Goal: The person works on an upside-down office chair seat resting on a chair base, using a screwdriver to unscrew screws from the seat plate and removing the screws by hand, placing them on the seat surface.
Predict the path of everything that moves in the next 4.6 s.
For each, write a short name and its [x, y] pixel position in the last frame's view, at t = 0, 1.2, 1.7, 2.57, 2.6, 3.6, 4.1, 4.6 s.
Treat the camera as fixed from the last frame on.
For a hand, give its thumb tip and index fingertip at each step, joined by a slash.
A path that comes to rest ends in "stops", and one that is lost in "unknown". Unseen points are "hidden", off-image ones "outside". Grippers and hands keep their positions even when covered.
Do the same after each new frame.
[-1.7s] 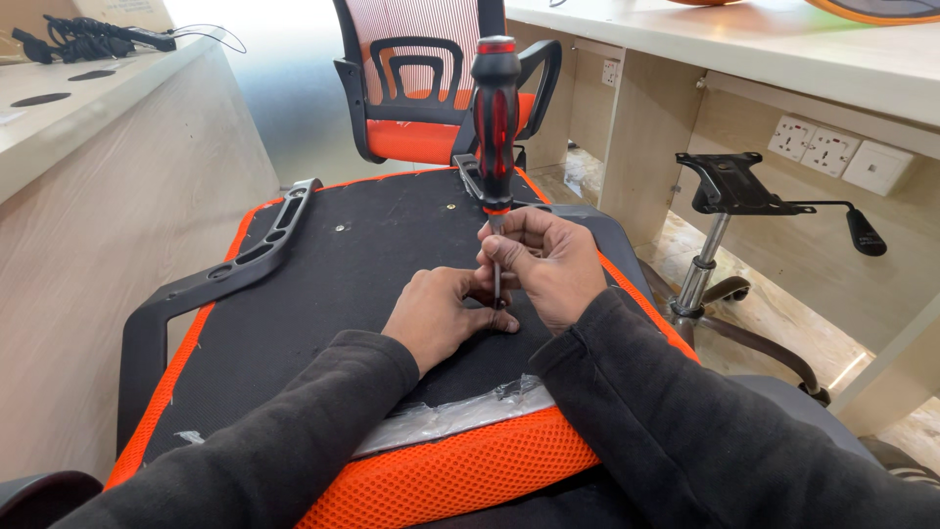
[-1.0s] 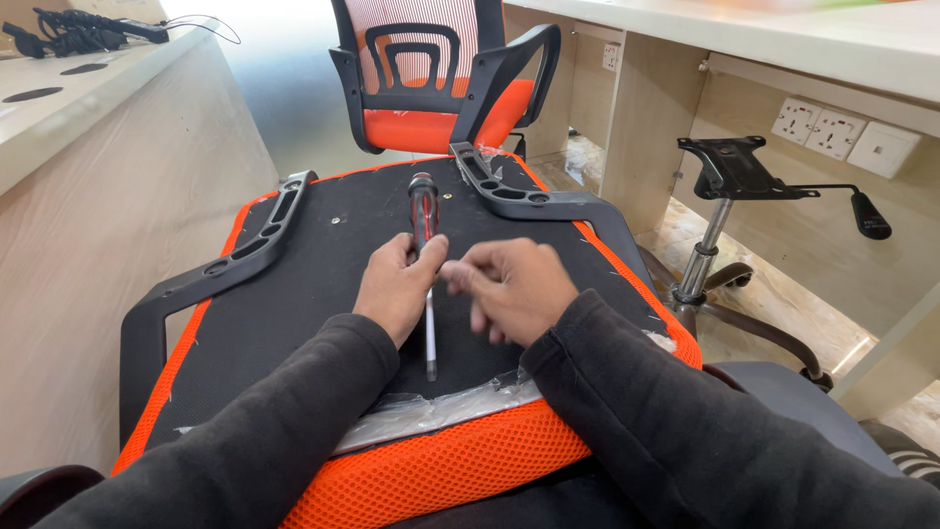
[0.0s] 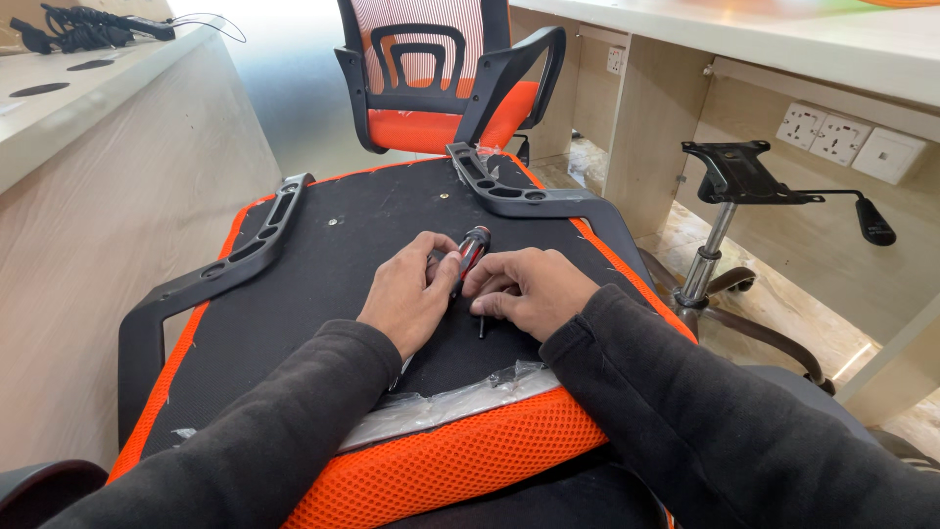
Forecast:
black screw: hidden hidden [488, 240] [495, 287] stops
left hand: [453, 258]/[450, 253] [472, 254]/[482, 238] [473, 251]/[472, 241] [460, 268]/[454, 254] [460, 268]/[454, 253] [471, 276]/[451, 253] [471, 283]/[452, 252] [471, 284]/[453, 253]
right hand: [477, 307]/[470, 295] [492, 253]/[471, 245] [504, 235]/[497, 247] [492, 295]/[488, 287] [490, 297]/[487, 288] [484, 314]/[497, 303] [486, 315]/[493, 307] [487, 317]/[504, 306]

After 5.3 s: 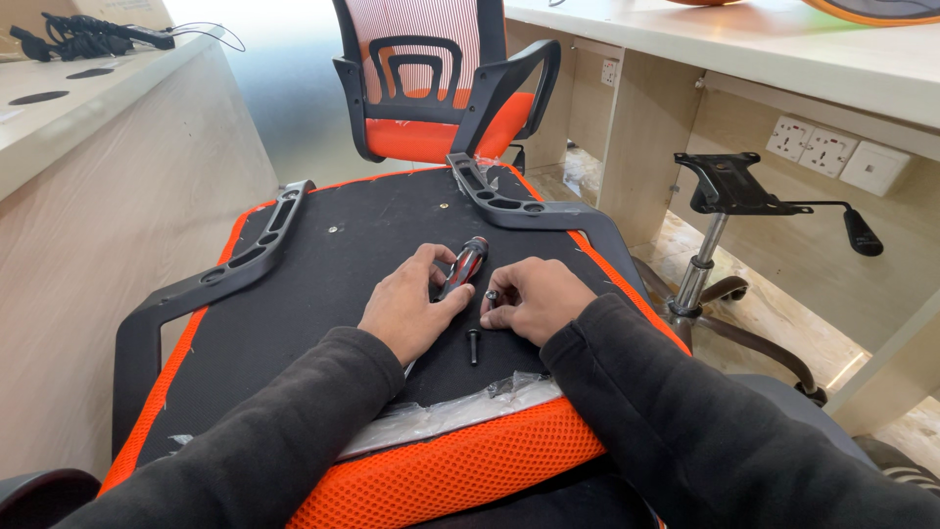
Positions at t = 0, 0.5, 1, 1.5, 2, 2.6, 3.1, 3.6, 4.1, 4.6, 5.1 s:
red and black screwdriver: [455, 282] [456, 283] [456, 283] [455, 283] [454, 284] [453, 283] [452, 281] [449, 278] [449, 275] [444, 264] [457, 258]
black screw: [473, 347] [473, 347] [473, 347] [473, 347] [473, 347] [473, 347] [473, 347] [466, 352] [445, 343] hidden hidden
left hand: [468, 293]/[450, 262] [473, 297]/[445, 268] [471, 294]/[446, 269] [471, 295]/[447, 270] [468, 296]/[446, 267] [465, 293]/[446, 267] [462, 289]/[444, 265] [456, 284]/[440, 264] [453, 279]/[440, 267] [447, 269]/[434, 259] [451, 263]/[450, 257]
right hand: [484, 324]/[492, 314] [486, 324]/[504, 308] [480, 326]/[490, 315] [488, 326]/[513, 314] [478, 327]/[486, 314] [478, 329]/[486, 315] [481, 326]/[483, 308] [468, 353]/[462, 335] [455, 348]/[462, 328] [490, 321]/[488, 309] [479, 327]/[485, 312]

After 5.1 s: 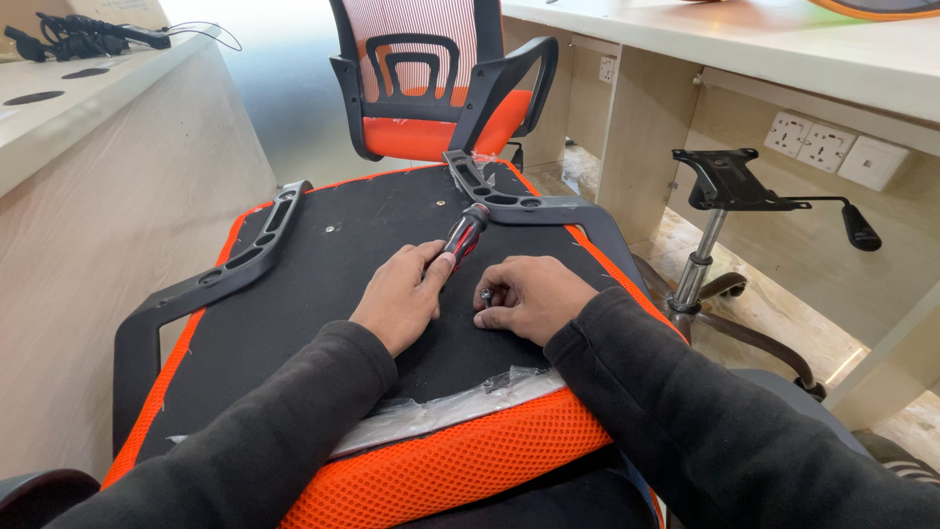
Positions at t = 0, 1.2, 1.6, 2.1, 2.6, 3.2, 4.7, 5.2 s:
red and black screwdriver: [454, 254] [530, 156] [524, 164] [518, 170] [498, 169] [456, 181] [486, 173] [480, 172]
left hand: [448, 259]/[447, 253] [486, 242]/[504, 255] [483, 307]/[491, 288] [474, 311]/[492, 286] [481, 310]/[496, 279] [493, 288]/[503, 278] [493, 290]/[504, 277] [494, 297]/[497, 284]
right hand: [477, 323]/[483, 309] [498, 227]/[494, 232] [502, 238]/[496, 240] [493, 237]/[489, 240] [484, 245]/[480, 247] [474, 244]/[465, 244] [485, 235]/[469, 237] [477, 242]/[474, 238]

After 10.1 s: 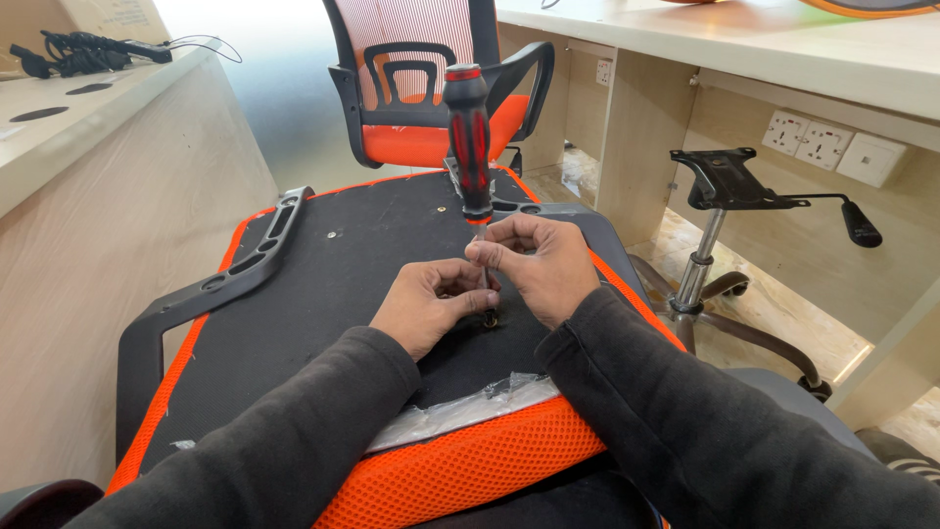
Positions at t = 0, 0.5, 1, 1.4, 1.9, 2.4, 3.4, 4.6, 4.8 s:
red and black screwdriver: [474, 187] [482, 186] [502, 187] [488, 187] [467, 190] [463, 196] [479, 190] stops
right hand: [477, 247]/[480, 241] [481, 232]/[479, 202] [491, 214]/[479, 194] [498, 212]/[474, 202] [489, 232]/[480, 214] [477, 248]/[475, 238] stops

